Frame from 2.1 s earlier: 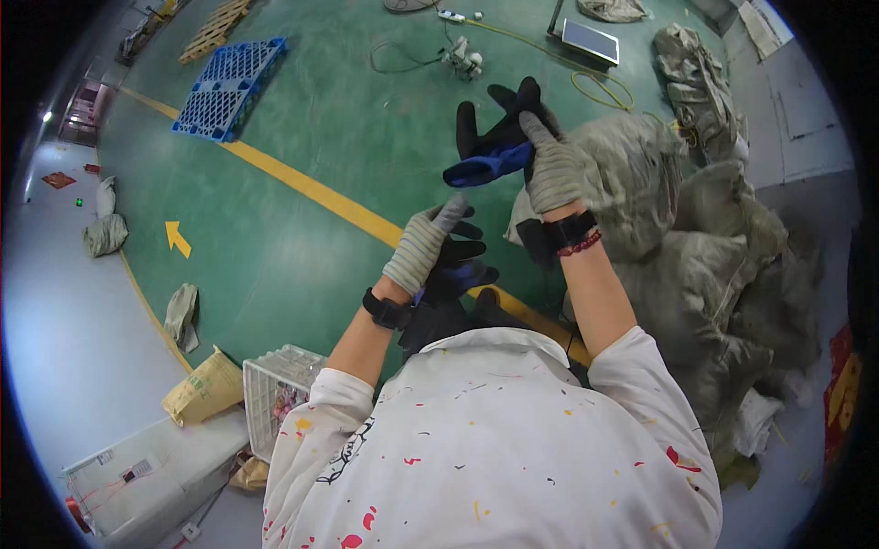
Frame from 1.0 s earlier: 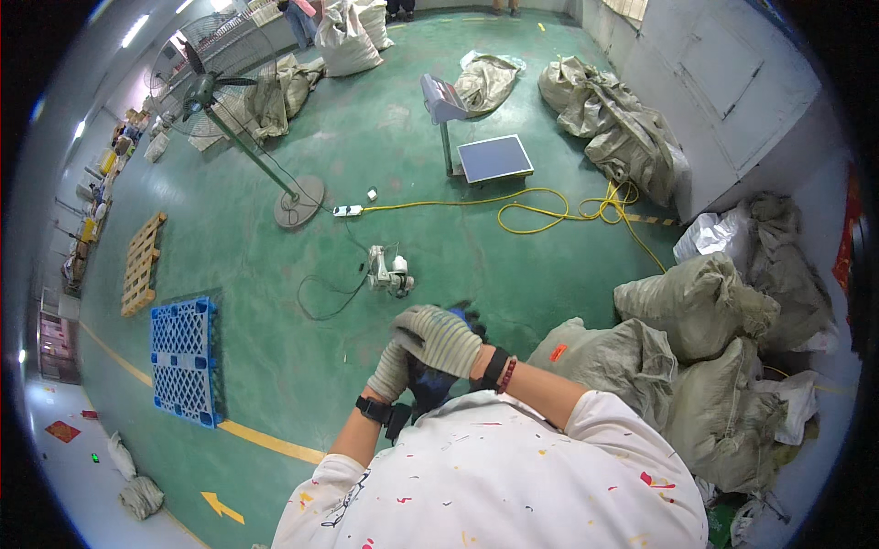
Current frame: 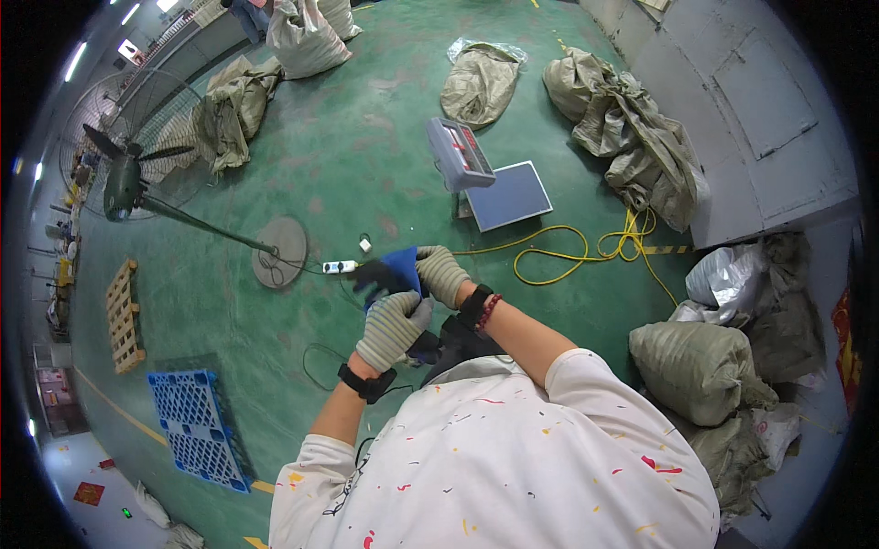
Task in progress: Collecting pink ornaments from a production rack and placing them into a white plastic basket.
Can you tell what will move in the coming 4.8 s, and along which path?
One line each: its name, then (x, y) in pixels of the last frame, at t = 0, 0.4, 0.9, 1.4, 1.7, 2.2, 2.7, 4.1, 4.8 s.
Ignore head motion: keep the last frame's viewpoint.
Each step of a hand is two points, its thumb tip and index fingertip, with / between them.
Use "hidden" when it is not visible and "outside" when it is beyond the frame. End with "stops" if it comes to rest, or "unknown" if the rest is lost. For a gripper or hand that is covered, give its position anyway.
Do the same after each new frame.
left hand: (427, 300)/(418, 311) (363, 157)/(355, 168) (379, 47)/(370, 53) outside outside outside outside outside outside
right hand: (401, 263)/(398, 265) (336, 123)/(330, 142) (350, 46)/(345, 46) outside outside outside outside outside outside

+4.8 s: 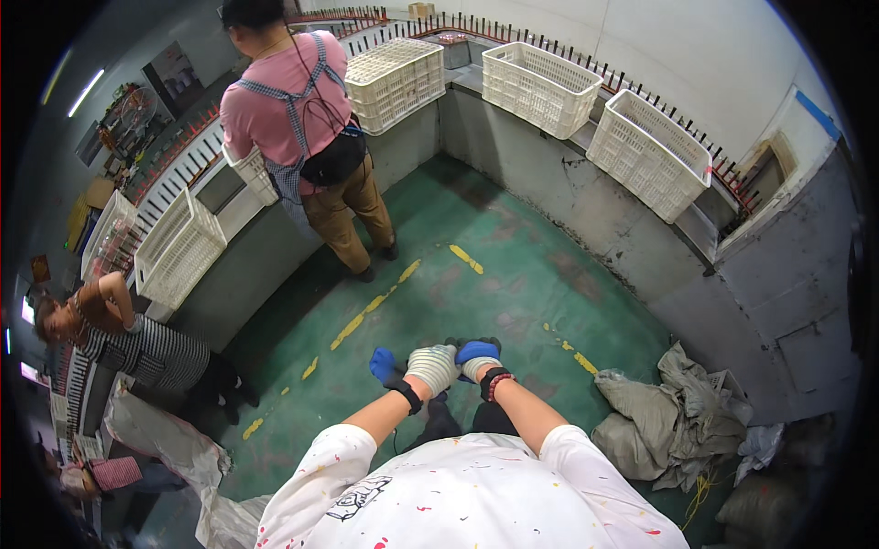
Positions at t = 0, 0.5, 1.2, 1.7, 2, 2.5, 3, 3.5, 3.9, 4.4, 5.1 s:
left hand: (455, 361)/(449, 350) (519, 223)/(509, 227) (536, 160)/(531, 165) (488, 120)/(492, 120) (449, 142)/(448, 128) (439, 120)/(447, 118) (506, 148)/(495, 155) (505, 147)/(501, 149) (520, 153)/(518, 155) (516, 175)/(515, 179) (520, 140)/(522, 139)
right hand: (448, 365)/(454, 351) (500, 223)/(502, 210) (508, 174)/(513, 173) (510, 177)/(508, 177) (515, 140)/(507, 139) (503, 129)/(492, 117) (514, 145)/(507, 148) (521, 131)/(523, 123) (523, 171)/(523, 176) (533, 174)/(536, 183) (534, 134)/(537, 147)

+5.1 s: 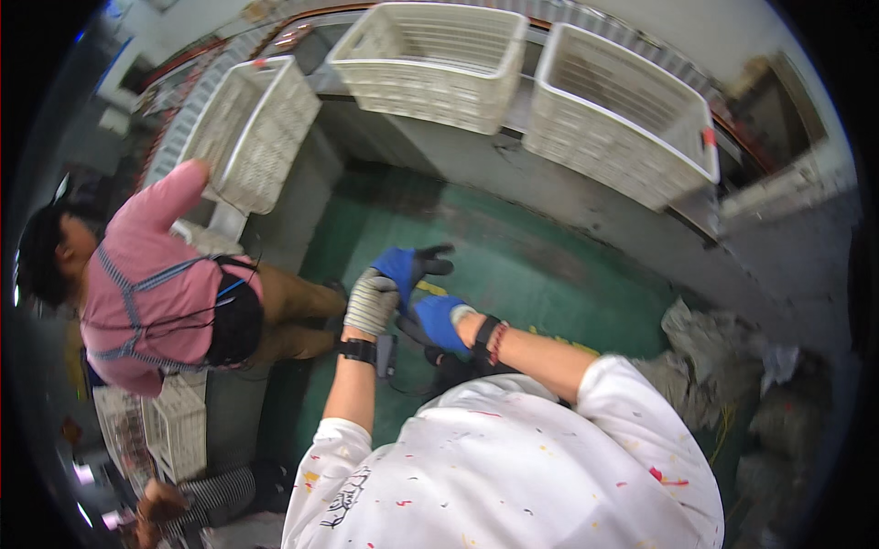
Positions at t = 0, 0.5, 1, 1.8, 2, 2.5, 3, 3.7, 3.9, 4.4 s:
left hand: (390, 293)/(392, 289) (464, 268)/(476, 261) (408, 177)/(426, 180) (339, 122)/(330, 110) (331, 118)/(324, 106) (398, 123)/(402, 123) (586, 286)/(556, 288) (600, 488)/(602, 475) (592, 538)/(596, 527) outside
right hand: (402, 324)/(418, 326) (428, 312)/(445, 314) (383, 252)/(402, 246) (309, 150)/(322, 151) (315, 135)/(321, 136) (417, 100)/(418, 84) (588, 317)/(568, 328) outside outside outside

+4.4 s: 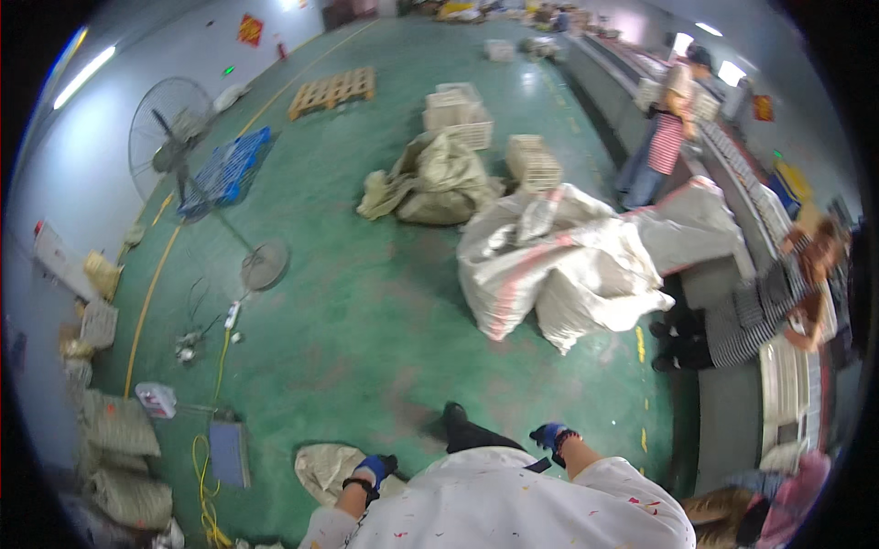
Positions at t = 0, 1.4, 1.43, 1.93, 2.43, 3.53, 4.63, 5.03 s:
left hand: (391, 454)/(386, 452) (281, 152)/(283, 160) (282, 151)/(285, 159) (276, 147)/(274, 153) (311, 115)/(316, 116) (319, 97)/(324, 98) (319, 84)/(325, 85) (318, 82)/(324, 82)
right hand: (525, 433)/(532, 439) (296, 94)/(299, 98) (289, 92)/(292, 96) (212, 97)/(210, 101) (189, 111)/(193, 119) (193, 109)/(194, 116) (190, 106)/(195, 112) (196, 116)/(201, 120)

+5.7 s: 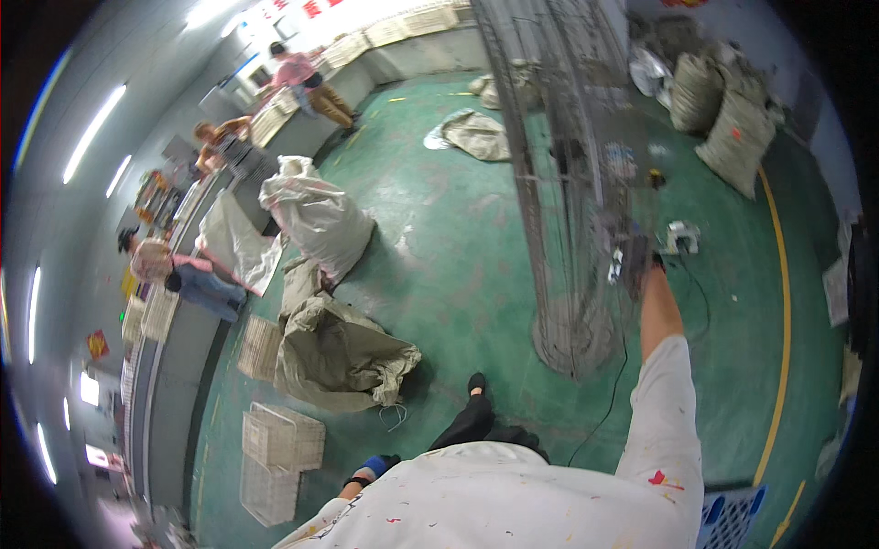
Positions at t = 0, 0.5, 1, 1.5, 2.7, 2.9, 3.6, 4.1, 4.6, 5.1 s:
large green pedestal fan: (584, 185) (599, 172) (585, 192) (540, 194) (550, 196) stops
left hand: (386, 448)/(381, 454) (405, 450)/(401, 454) unknown
right hand: (581, 227)/(581, 199) (587, 226)/(590, 208) (606, 235)/(613, 228) (598, 230)/(607, 233) (611, 338)/(616, 331) (588, 397)/(595, 397) (420, 348)/(427, 346) (450, 283)/(461, 278) (446, 187)/(459, 178) (439, 149)/(444, 152)

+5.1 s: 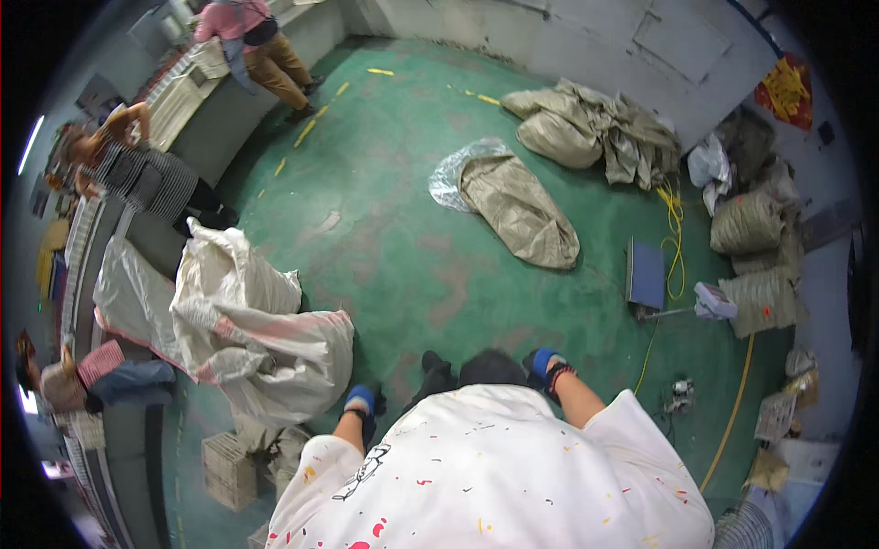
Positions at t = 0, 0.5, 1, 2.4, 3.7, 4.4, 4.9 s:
left hand: (379, 388)/(382, 394) (379, 221)/(379, 236) (350, 149)/(349, 160) (315, 25)/(316, 30) outside outside outside/(282, 3)
right hand: (526, 368)/(528, 364) (500, 210)/(509, 218) (441, 96)/(446, 100) outside outside outside outside

